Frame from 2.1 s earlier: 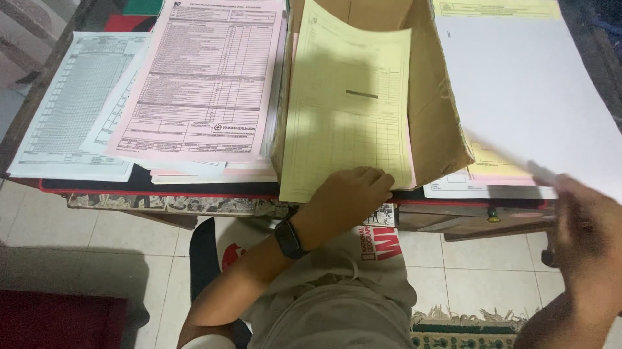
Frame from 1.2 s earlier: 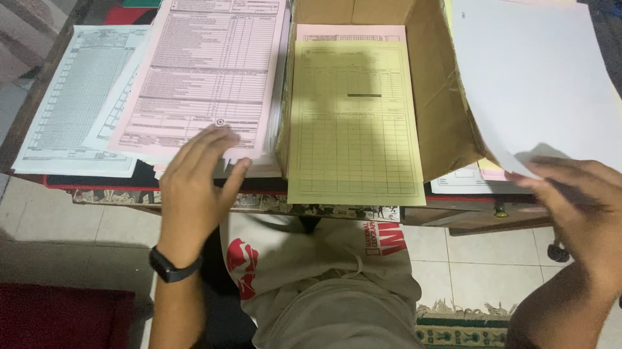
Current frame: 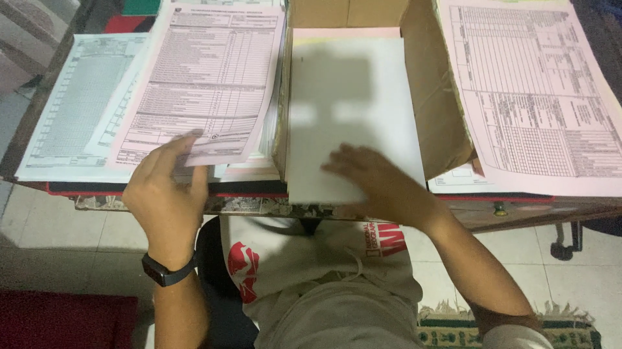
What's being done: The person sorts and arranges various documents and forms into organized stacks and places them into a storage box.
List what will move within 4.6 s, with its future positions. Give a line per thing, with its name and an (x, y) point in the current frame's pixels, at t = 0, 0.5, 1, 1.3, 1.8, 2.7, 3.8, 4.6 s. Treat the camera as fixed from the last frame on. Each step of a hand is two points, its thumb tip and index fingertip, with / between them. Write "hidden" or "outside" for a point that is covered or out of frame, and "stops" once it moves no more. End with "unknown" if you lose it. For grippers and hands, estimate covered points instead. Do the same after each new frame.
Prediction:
blank white sheet: (354, 118) (349, 104) hidden hidden hidden hidden hidden hidden
pink checklist form: (202, 83) (240, 84) (344, 98) (352, 108) (355, 117) hidden hidden hidden
pink landscape form: (533, 95) (533, 95) (533, 95) (533, 92) (452, 103) (357, 117) (408, 141) (408, 141)
white grid form: hidden (201, 74) (201, 74) (201, 74) (201, 74) (206, 82) (349, 100) (358, 117)
yellow two-part receipt form: hidden hidden hidden hidden (527, 79) (527, 79) (527, 79) (538, 95)
left hand: (202, 156)/(194, 140) (270, 145)/(266, 149) (363, 170)/(365, 173) (373, 201)/(380, 177) (245, 151)/(240, 138) (216, 154)/(208, 151) (372, 176)/(374, 181) (270, 158)/(260, 147)
right hand: (340, 214)/(324, 165) (338, 194)/(337, 161) (438, 202)/(453, 212) (526, 195)/(540, 161) unknown

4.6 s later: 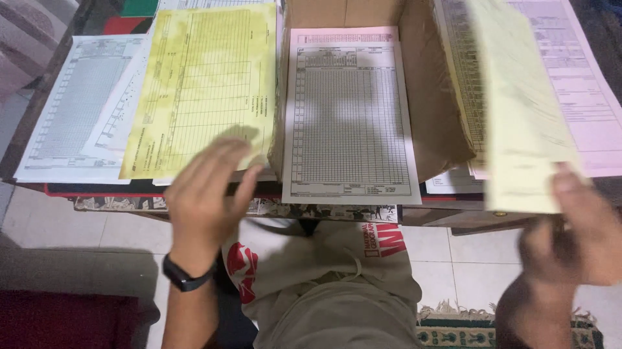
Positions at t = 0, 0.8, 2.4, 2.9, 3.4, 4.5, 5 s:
yellow two-part receipt form: (525, 102) (346, 97) (346, 37) stops
stained yellow form: (204, 91) (199, 86) (351, 126) (351, 126) (351, 126) hidden hidden
pink inspection table form: (573, 87) (573, 87) (520, 98) (532, 102) (537, 92) (351, 127) (352, 117)
white NIP table form: hidden (201, 77) (201, 77) (201, 77) (201, 77) (202, 87) (200, 90)
left hand: (262, 162)/(251, 152) (190, 146)/(184, 150) (325, 195)/(319, 185) (230, 169)/(216, 149) (215, 157)/(212, 131) (211, 159)/(208, 164) (218, 167)/(205, 170)
right hand: (558, 195)/(557, 181) (345, 190)/(343, 148) (567, 186)/(549, 171) (574, 196)/(568, 181) (599, 181)/(595, 164) (352, 197)/(345, 190) (360, 195)/(352, 187)

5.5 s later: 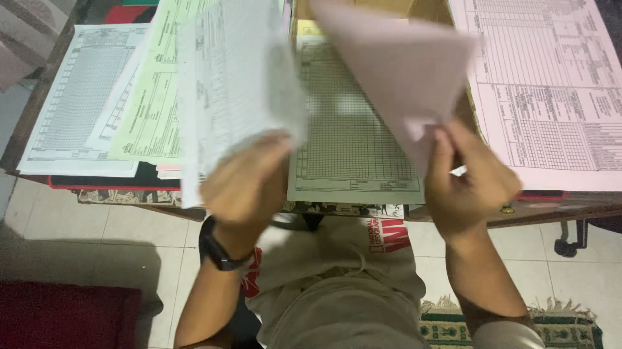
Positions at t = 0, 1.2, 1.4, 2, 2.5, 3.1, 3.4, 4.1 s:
pink inspection table form: (403, 73) (356, 100) stops
green form: (154, 87) (154, 87) (154, 87) (154, 87) (154, 87) (263, 97) (308, 89) (359, 113)
left hand: (279, 150)/(288, 142) (381, 255)/(381, 251) (362, 252)/(362, 243) (324, 216)/(320, 223) (262, 175)/(239, 142) (299, 151)/(300, 143) (373, 167)/(373, 157) (375, 205)/(376, 189)
right hand: (450, 130)/(442, 121) (347, 171)/(339, 145) (341, 192)/(339, 148) (344, 187)/(340, 159) (464, 194)/(459, 195) (561, 176)/(553, 162) (577, 176)/(579, 167) unknown

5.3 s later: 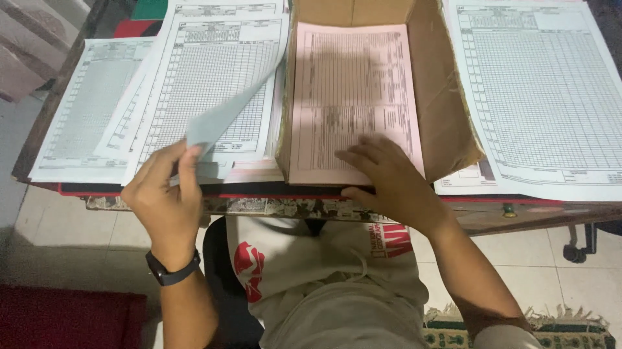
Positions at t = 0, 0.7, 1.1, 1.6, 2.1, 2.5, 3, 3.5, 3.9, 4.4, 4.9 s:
white grid form: (206, 97) (209, 101) (192, 95) (340, 96) (360, 104) (359, 109) stops
pale blue grid form: hidden hidden (212, 106) (212, 106) (212, 106) (212, 106) (212, 106) (212, 106) (212, 106) (214, 100) (271, 114)
left hand: (202, 143)/(200, 148) (231, 157)/(217, 163) (181, 163)/(170, 166) (394, 175)/(397, 165) (416, 188)/(413, 168) (321, 226)/(316, 228) (302, 195)/(279, 194) (308, 184)/(283, 186) (301, 203)/(276, 227) (218, 166)/(215, 157) (295, 174)/(301, 165)
right hand: (342, 195)/(340, 150) (343, 190)/(344, 164) (340, 189)/(338, 164) (344, 186)/(353, 167) (367, 215)/(375, 211) (457, 233)/(445, 243) (528, 205)/(570, 190) (525, 188)/(540, 183) (540, 181)/(552, 169) (545, 183)/(553, 172) (553, 180)/(551, 173)

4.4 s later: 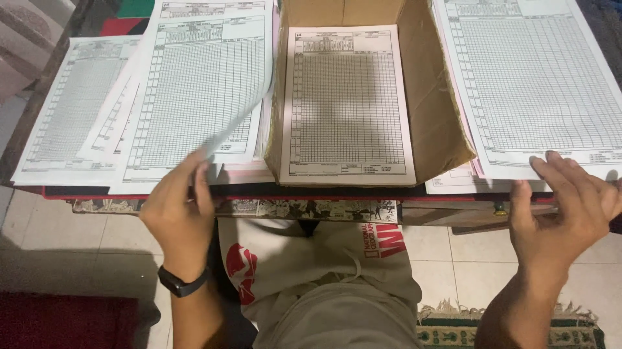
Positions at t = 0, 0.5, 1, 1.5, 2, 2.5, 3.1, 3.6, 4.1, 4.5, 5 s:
pale blue grid form: (199, 97) (255, 110) (336, 89) (350, 110) (308, 112) hidden hidden hidden hidden hidden hidden
pale blue grid form: (530, 85) (530, 85) (536, 92) (551, 94) (416, 97) (348, 113) (342, 102) (366, 98) stops
white grid form: (241, 136) (241, 136) (241, 136) (241, 136) (241, 136) (194, 83) (191, 91) (196, 96) (262, 106) (300, 112) (345, 128)
left hand: (204, 163)/(201, 155) (279, 169)/(286, 160) (367, 168)/(364, 166) (375, 197)/(357, 167) (222, 152)/(212, 142) (206, 159)/(212, 150) (185, 161)/(184, 156) (203, 168)/(196, 169) (318, 184)/(313, 173) (383, 189)/(382, 188) (393, 227)/(411, 207)
right hand: (527, 175)/(534, 164) (535, 172)/(533, 165) (566, 182)/(565, 176) (598, 178)/(594, 171) (390, 193)/(390, 191) (333, 208)/(330, 202) (333, 191)/(330, 151) (336, 193)/(342, 181) (486, 169)/(496, 172) (490, 186)/(504, 155) (545, 187)/(540, 168)

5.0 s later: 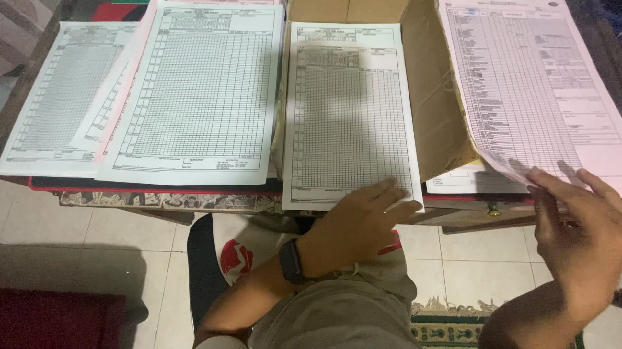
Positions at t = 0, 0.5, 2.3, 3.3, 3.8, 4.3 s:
white grid form: (350, 126) (349, 103) (353, 96) (353, 96) hidden hidden
pink inspection table form: (530, 89) (529, 95) (574, 111) (355, 113) (398, 80) hidden
pale blue grid form: (194, 93) (194, 93) (194, 93) (228, 92) (307, 96) (354, 99)
left hand: (394, 226)/(413, 207) (342, 181)/(361, 147) (219, 173)/(215, 155) (247, 155)/(249, 158) (340, 189)/(345, 174) (371, 189)/(380, 178)
right hand: (544, 190)/(540, 172) (544, 190)/(551, 183) (605, 192)/(612, 193) (342, 206)/(324, 163) (346, 186)/(348, 160) (464, 217)/(471, 221)

